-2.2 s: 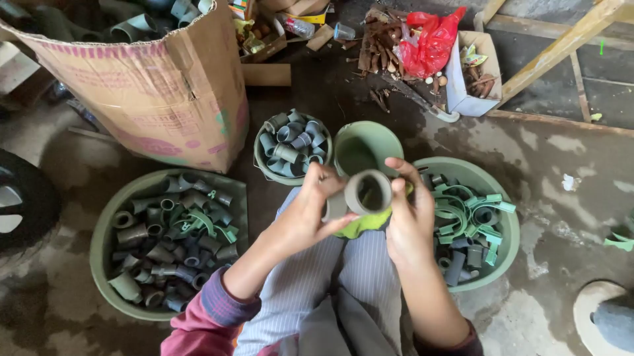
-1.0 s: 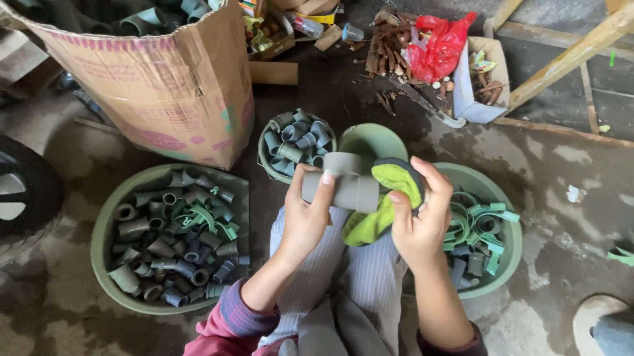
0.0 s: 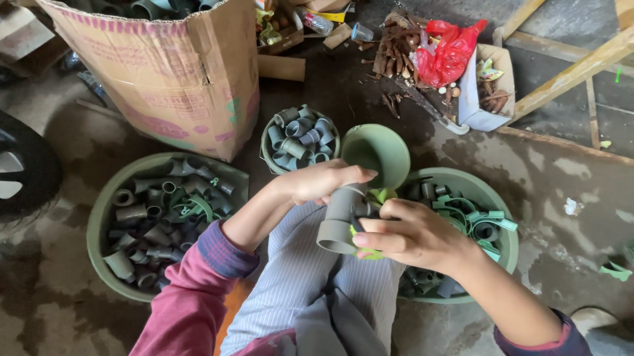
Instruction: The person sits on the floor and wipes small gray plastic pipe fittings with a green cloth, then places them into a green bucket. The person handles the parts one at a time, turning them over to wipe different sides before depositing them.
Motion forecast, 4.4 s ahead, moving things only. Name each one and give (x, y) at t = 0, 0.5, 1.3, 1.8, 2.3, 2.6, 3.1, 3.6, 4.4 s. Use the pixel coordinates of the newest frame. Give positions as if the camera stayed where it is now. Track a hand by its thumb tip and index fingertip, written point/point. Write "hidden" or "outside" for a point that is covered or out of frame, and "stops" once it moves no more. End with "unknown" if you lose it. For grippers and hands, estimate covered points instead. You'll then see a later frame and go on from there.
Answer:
gray T-shaped pipe fitting: (344, 218) (349, 208) (344, 203) (348, 187) (348, 167) (359, 167) (357, 172) (362, 173) (360, 181)
green cloth with dark edging: (374, 220) (372, 225) (414, 200) (372, 218) (355, 224) (369, 208) (371, 202) (376, 204) (370, 216)
left hand: (370, 174)/(350, 203) (372, 164)/(356, 190) (337, 155)/(333, 182) (321, 155)/(329, 169) (320, 165)/(320, 157) (334, 175)/(333, 172) (343, 189)/(336, 181) (349, 188)/(341, 187) (361, 214)/(335, 157)
right hand: (360, 252)/(357, 239) (370, 226)/(362, 226) (434, 194)/(461, 163) (380, 224)/(390, 182) (356, 226)/(364, 194) (374, 212)/(403, 181) (373, 205)/(393, 180) (389, 201)/(401, 181) (401, 204)/(385, 190)

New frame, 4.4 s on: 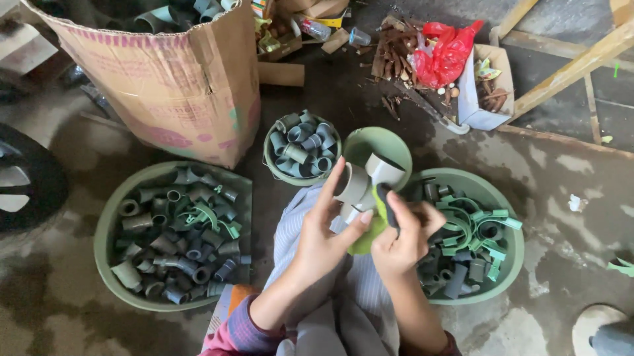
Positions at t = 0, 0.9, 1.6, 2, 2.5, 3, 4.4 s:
gray T-shaped pipe fitting: (365, 186) (363, 188) (361, 197) (363, 197) (356, 196) (334, 205) (333, 191)
green cloth with dark edging: (375, 220) (382, 222) (380, 233) (369, 236) (378, 229) (376, 216) (368, 214)
left hand: (367, 219)/(339, 163) (363, 208)/(339, 162) (361, 239)/(320, 170) (359, 233)/(322, 177) (357, 225)/(324, 165) (337, 235)/(326, 163) (307, 186)/(338, 174)
right hand: (406, 207)/(390, 194) (412, 207)/(407, 188) (403, 217)/(404, 204) (385, 227)/(378, 218) (399, 223)/(397, 215) (368, 230)/(357, 225) (344, 251)/(327, 233)

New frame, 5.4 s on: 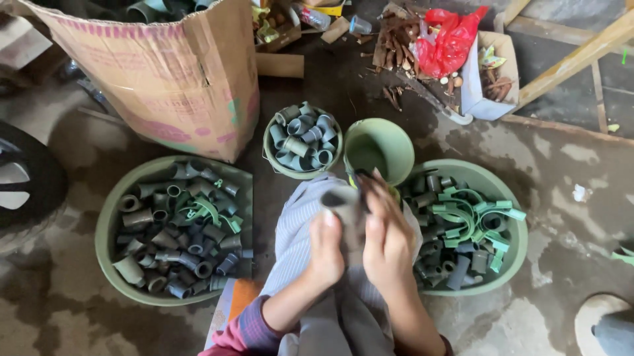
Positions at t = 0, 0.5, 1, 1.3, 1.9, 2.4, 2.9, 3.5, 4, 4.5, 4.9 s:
gray T-shaped pipe fitting: (343, 213) (344, 200) (357, 214) (338, 195) (351, 203) (346, 190) (337, 171) (345, 178) (332, 181) (372, 197) (337, 183)
green cloth with dark edging: (363, 188) (367, 197) (365, 191) (377, 207) (369, 227) (369, 207) (372, 192) (364, 226) (368, 186) (378, 227) (374, 211)
left hand: (324, 208)/(348, 193) (324, 193)/(356, 175) (328, 206)/(360, 195) (306, 192)/(344, 163) (313, 182)/(336, 171) (320, 173)/(336, 154) (312, 159)/(322, 142) (312, 177)/(311, 145) (319, 183)/(321, 165) (369, 198)/(365, 157) (321, 176)/(325, 149)
right hand: (379, 219)/(360, 187) (359, 230)/(357, 204) (383, 195)/(368, 177) (352, 228)/(366, 193) (380, 233)/(386, 204) (372, 220)/(370, 202) (362, 204)/(362, 185) (391, 202)/(371, 197) (364, 207)/(350, 182) (401, 204)/(400, 198) (379, 209)/(387, 202)

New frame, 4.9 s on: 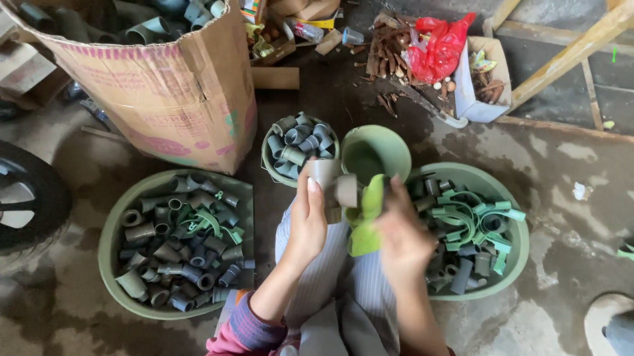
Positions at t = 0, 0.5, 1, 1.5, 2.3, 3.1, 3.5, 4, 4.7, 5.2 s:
gray T-shaped pipe fitting: (331, 188) (346, 192) (347, 197) (341, 195) (362, 204) (345, 218) (347, 216) (339, 226) (331, 249) (335, 216)
green cloth with dark edging: (369, 215) (357, 210) (365, 204) (372, 214) (418, 225) (379, 206) (385, 211) (382, 211) (373, 216) (398, 209)
left hand: (315, 182)/(319, 156) (326, 187)/(333, 165) (336, 175)/(347, 166) (290, 183)/(342, 158) (384, 244)/(357, 163) (370, 253)/(359, 172) (366, 249)/(357, 173) (360, 261)/(359, 177) (339, 233)/(362, 183) (337, 262)/(346, 179)
right hand: (374, 213)/(381, 205) (362, 201)/(360, 197) (375, 200)/(361, 195) (368, 229)/(367, 197) (451, 225)/(435, 242) (392, 217)/(368, 205) (389, 214)/(384, 214) (391, 224)/(370, 232) (366, 270)/(362, 233) (429, 194)/(405, 188)

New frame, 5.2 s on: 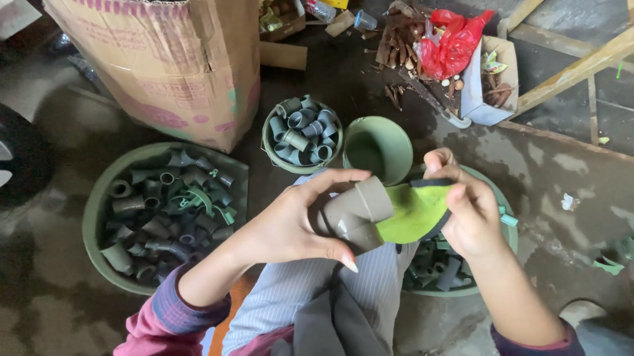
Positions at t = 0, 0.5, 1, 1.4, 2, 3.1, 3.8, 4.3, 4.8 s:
gray T-shaped pipe fitting: (354, 215) (359, 195) (375, 190) (359, 190) (369, 191) (362, 205) (351, 181) (359, 177) (351, 190)
green cloth with dark edging: (416, 211) (379, 216) (374, 230) (372, 242) (374, 241) (396, 239) (378, 204) (378, 216) (374, 206)
left hand: (354, 264)/(368, 175) (380, 239)/(360, 164) (368, 235)/(364, 158) (378, 236)/(348, 152) (375, 231)/(366, 158) (377, 247)/(342, 175) (355, 211)/(324, 138) (361, 202)/(327, 145) (324, 188)/(327, 169)
right hand: (453, 199)/(424, 189) (381, 218)/(369, 204) (377, 221)/(360, 213) (384, 214)/(369, 213) (384, 217)/(369, 218) (427, 229)/(422, 230) (384, 226)/(387, 197) (363, 242)/(370, 205) (382, 199)/(367, 180)

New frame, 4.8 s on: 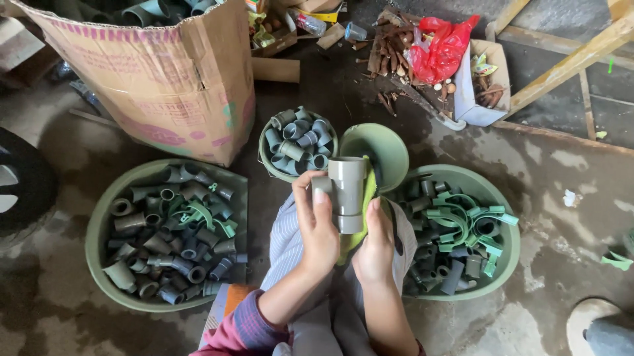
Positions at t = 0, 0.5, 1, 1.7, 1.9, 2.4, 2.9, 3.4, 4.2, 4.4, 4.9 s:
gray T-shaped pipe fitting: (343, 194) (343, 157) (290, 140) (307, 141) (309, 146) (296, 155) stops
green cloth with dark edging: (367, 208) (355, 220) (363, 193) (325, 183) (328, 178) (317, 165) (247, 195) (211, 224) (294, 138) (370, 154) (378, 191)
small blue-gray pipe fitting: hidden hidden hidden hidden hidden hidden hidden (157, 258) (227, 160) (312, 166) (357, 186)
left hand: (315, 193)/(317, 175) (354, 181)/(324, 158) (279, 143)/(268, 143) (320, 150)/(314, 136) (313, 161)/(310, 133) (301, 169)/(293, 145) (218, 238)/(209, 239) (160, 258)/(148, 264) (225, 171)/(227, 153) (313, 180)/(307, 151) (363, 190)/(359, 172)
right hand: (374, 200)/(358, 183) (359, 183)/(350, 178) (332, 146)/(328, 140) (320, 172)/(319, 171) (322, 168)/(325, 170) (309, 164)/(306, 160) (209, 198)/(222, 206) (164, 256)/(161, 250) (344, 109)/(323, 78) (401, 147)/(373, 130) (370, 189)/(374, 175)

